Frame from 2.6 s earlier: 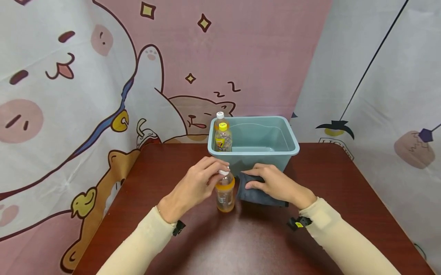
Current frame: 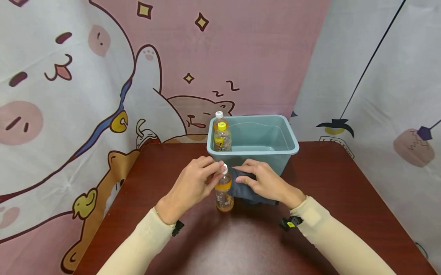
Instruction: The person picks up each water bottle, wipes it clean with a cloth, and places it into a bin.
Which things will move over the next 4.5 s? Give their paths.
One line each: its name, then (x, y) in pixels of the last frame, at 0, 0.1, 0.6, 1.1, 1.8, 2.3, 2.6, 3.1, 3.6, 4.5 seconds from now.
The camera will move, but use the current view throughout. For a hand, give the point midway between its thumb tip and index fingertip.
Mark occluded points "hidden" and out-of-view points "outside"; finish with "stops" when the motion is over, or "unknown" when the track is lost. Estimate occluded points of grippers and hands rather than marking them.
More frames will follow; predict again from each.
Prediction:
dark gray folded cloth: (252, 189) (251, 187) (249, 186) (252, 194) (252, 206) (252, 201) (251, 194) (250, 188) (247, 186) (248, 193)
right hand: (239, 176) (238, 174) (236, 172) (239, 185) (239, 198) (238, 192) (239, 181) (236, 172) (234, 171) (239, 182)

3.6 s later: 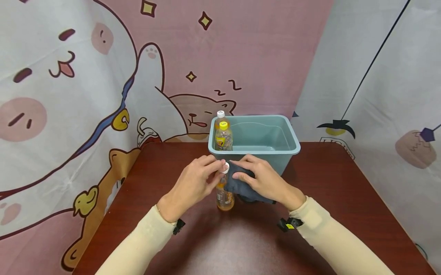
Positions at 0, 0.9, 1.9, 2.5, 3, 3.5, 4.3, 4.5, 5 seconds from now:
dark gray folded cloth: (249, 186) (250, 193) (253, 207) (254, 205) (259, 196) (258, 185) (248, 189) (248, 190) (254, 201)
right hand: (236, 170) (240, 181) (240, 199) (242, 195) (247, 185) (248, 171) (237, 174) (239, 176) (242, 190)

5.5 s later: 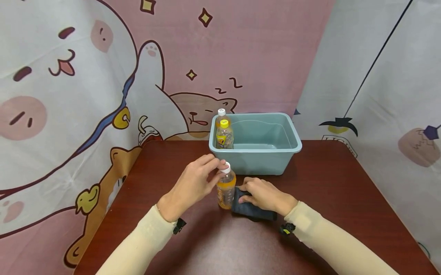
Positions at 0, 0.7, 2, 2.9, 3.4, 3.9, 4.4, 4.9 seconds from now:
dark gray folded cloth: (254, 206) (254, 199) (252, 189) (252, 204) (253, 194) (250, 186) (249, 185) (248, 189)
right hand: (242, 197) (242, 184) (241, 176) (240, 194) (240, 180) (237, 171) (236, 172) (240, 177)

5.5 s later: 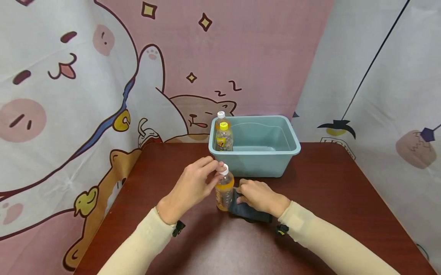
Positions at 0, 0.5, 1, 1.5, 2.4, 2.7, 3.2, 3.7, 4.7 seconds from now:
white-capped bottle with orange label: (225, 190) (224, 190) (224, 190) (224, 190) (224, 190) (224, 190) (226, 189) (229, 168) (245, 118)
dark gray folded cloth: (250, 208) (252, 207) (260, 200) stops
left hand: (229, 175) (228, 175) (228, 175) (228, 175) (228, 175) (228, 174) (231, 173) (233, 145) (253, 96)
right hand: (242, 200) (242, 197) (249, 192) (250, 195) (257, 173) (271, 155) (289, 142) stops

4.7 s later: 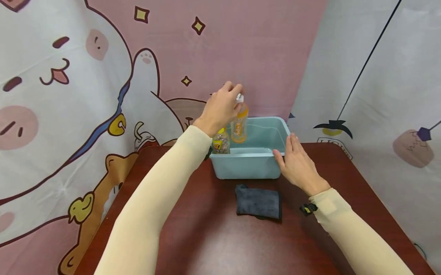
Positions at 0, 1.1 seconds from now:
white-capped bottle with orange label: (239, 121) (237, 139)
left hand: (248, 99) (245, 122)

